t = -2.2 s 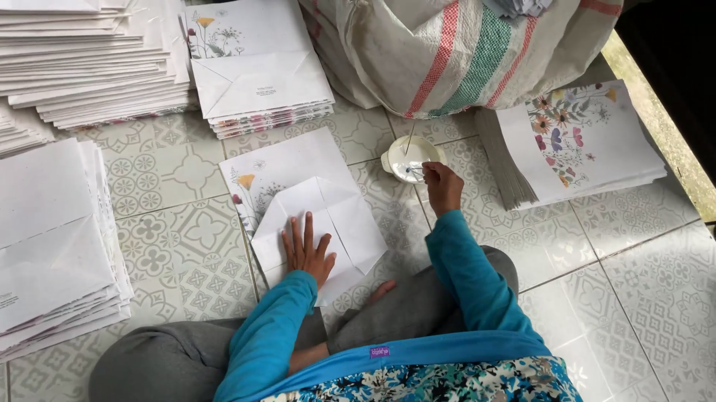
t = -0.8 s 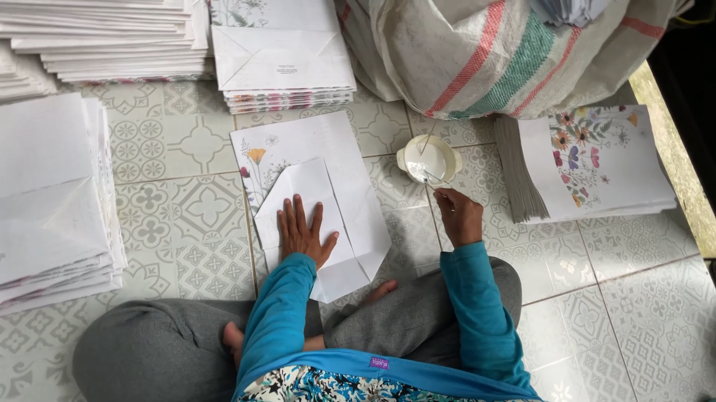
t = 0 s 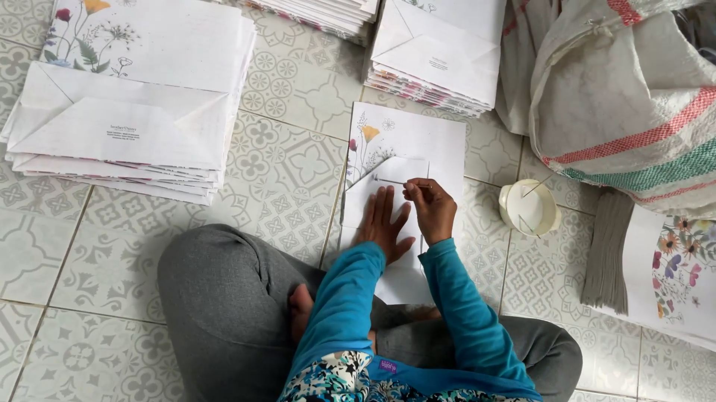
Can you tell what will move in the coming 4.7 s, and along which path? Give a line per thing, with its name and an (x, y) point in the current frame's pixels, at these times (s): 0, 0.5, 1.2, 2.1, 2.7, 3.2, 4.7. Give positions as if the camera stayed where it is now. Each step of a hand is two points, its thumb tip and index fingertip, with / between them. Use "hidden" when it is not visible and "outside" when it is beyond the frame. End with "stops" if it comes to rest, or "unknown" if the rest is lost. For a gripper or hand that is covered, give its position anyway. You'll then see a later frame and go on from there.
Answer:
thin glue applicator stick with blue tip: (393, 182) (397, 175) (394, 174) (390, 175) (455, 168) (463, 195) (488, 273)
right hand: (410, 185)/(410, 183) (412, 177)/(411, 177) (412, 178)/(410, 177) (409, 177)/(407, 174) (475, 173)/(475, 168) (476, 198)/(473, 195) (515, 273)/(512, 273)

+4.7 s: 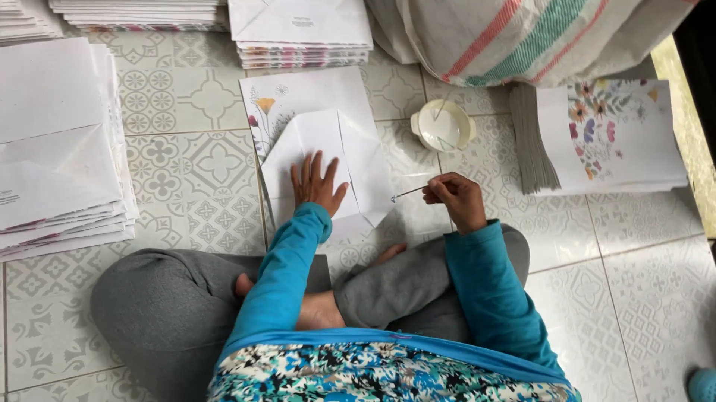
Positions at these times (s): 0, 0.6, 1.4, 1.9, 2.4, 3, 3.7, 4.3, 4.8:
thin glue applicator stick with blue tip: (411, 191) (400, 204) (405, 199) (393, 220) (386, 229) (375, 231) (340, 247) (336, 255) (348, 252)
left hand: (347, 184)/(336, 159) (367, 219)/(357, 186) (367, 220)/(358, 186) (366, 220)/(358, 186) (367, 220)/(357, 186) (355, 214)/(357, 186) (322, 237)/(341, 196) stops
right hand: (432, 181)/(431, 183) (413, 195)/(411, 194) (421, 192)/(418, 189) (404, 212)/(401, 209) (395, 221)/(393, 219) (393, 220)/(389, 217) (356, 246)/(357, 241) (359, 251)/(354, 251) (368, 245)/(364, 246)

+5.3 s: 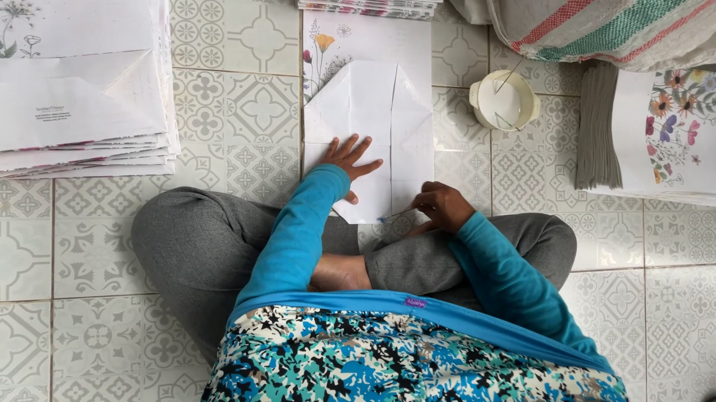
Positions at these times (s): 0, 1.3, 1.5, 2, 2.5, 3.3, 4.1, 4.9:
thin glue applicator stick with blue tip: (398, 213) (341, 185) (339, 186) (333, 187) (345, 195) (344, 195) (394, 178) (512, 127)
left hand: (356, 200)/(381, 161) (312, 175)/(323, 156) (314, 175)/(323, 155) (313, 175)/(321, 157) (311, 176)/(319, 160) (312, 174)/(320, 158) (326, 153)/(315, 143) (319, 131)/(314, 96)
right hand: (419, 208)/(416, 208) (364, 187)/(357, 185) (360, 189)/(353, 189) (353, 188)/(348, 192) (366, 196)/(361, 200) (364, 197)/(358, 200) (415, 189)/(410, 184) (432, 132)/(440, 82)

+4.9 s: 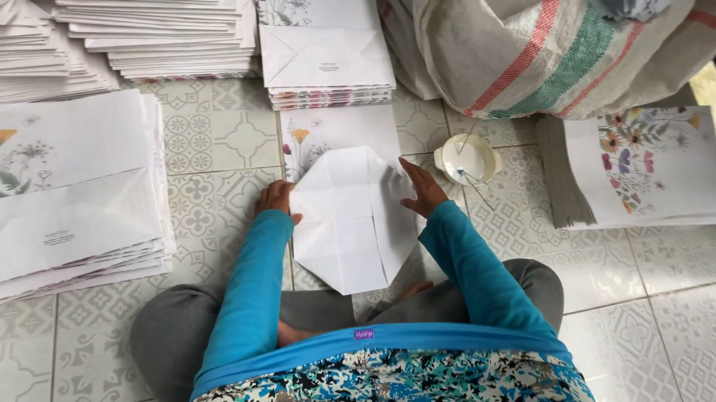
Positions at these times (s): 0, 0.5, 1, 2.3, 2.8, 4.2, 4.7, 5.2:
white floral paper bag: (348, 195) (347, 196) (346, 197) (347, 188) (349, 181) (349, 174) (345, 195) (338, 237)
left hand: (300, 216)/(292, 186) (303, 221)/(314, 211) (330, 223)/(326, 199) (321, 242)/(326, 202) (303, 258)/(316, 234) (318, 237)/(326, 212) (322, 238)/(327, 214) (308, 239)/(287, 230)
right hand: (404, 202)/(401, 159) (395, 203)/(387, 198) (369, 222)/(368, 198) (329, 245)/(328, 216) (326, 240)/(327, 211) (350, 215)/(357, 187) (383, 218)/(411, 197) (384, 245)/(409, 228)

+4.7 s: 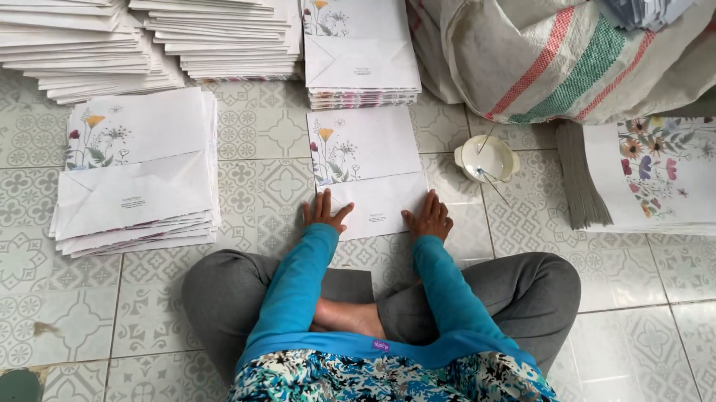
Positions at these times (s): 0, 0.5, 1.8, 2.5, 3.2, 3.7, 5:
white floral paper bag: (369, 172) (363, 199) (351, 10) (352, 23) (365, 36) stops
white floral paper bag: (134, 162) (134, 162) (134, 162) (134, 162) (180, 172) (211, 145) (378, 185)
left hand: (345, 225)/(351, 202) (333, 223)/(313, 216) (343, 52)/(334, 34) (346, 65)/(335, 42) (237, 236)/(235, 223) (172, 247)/(144, 250) (352, 240)/(357, 189)
right hand: (403, 207)/(431, 189) (403, 235)/(429, 220) (366, 43)/(378, 22) (370, 62)/(380, 36) (222, 196)/(243, 185) (269, 169)/(274, 167) (448, 181)/(450, 174)

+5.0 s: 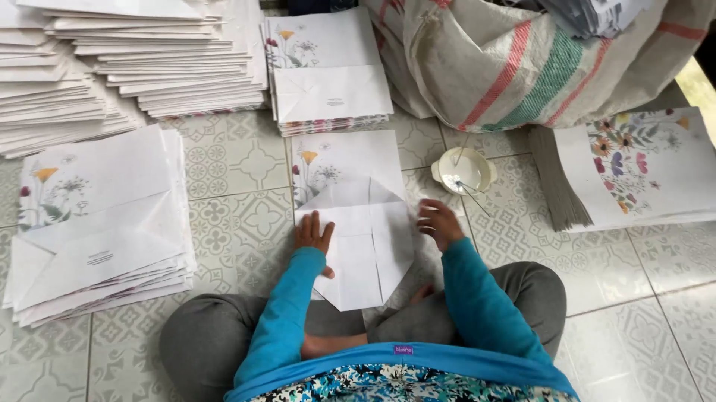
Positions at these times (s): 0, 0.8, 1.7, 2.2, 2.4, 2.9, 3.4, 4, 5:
thin glue applicator stick with blue tip: (472, 198) (466, 178) (453, 186) (384, 164) (378, 162) (390, 167) (390, 173) (369, 157) (313, 186)
left hand: (329, 276)/(330, 223) (355, 222)/(334, 203) (352, 221)/(344, 199) (356, 218)/(347, 197) (356, 217)/(348, 197) (357, 217)/(349, 196) (357, 217)/(347, 196) stops
right hand: (421, 208)/(422, 200) (469, 180)/(467, 174) (451, 192)/(449, 187) (390, 163)/(388, 158) (384, 159)/(382, 157) (397, 164)/(395, 160) (395, 166)/(393, 164) (373, 151)/(368, 148) (318, 180)/(315, 178)

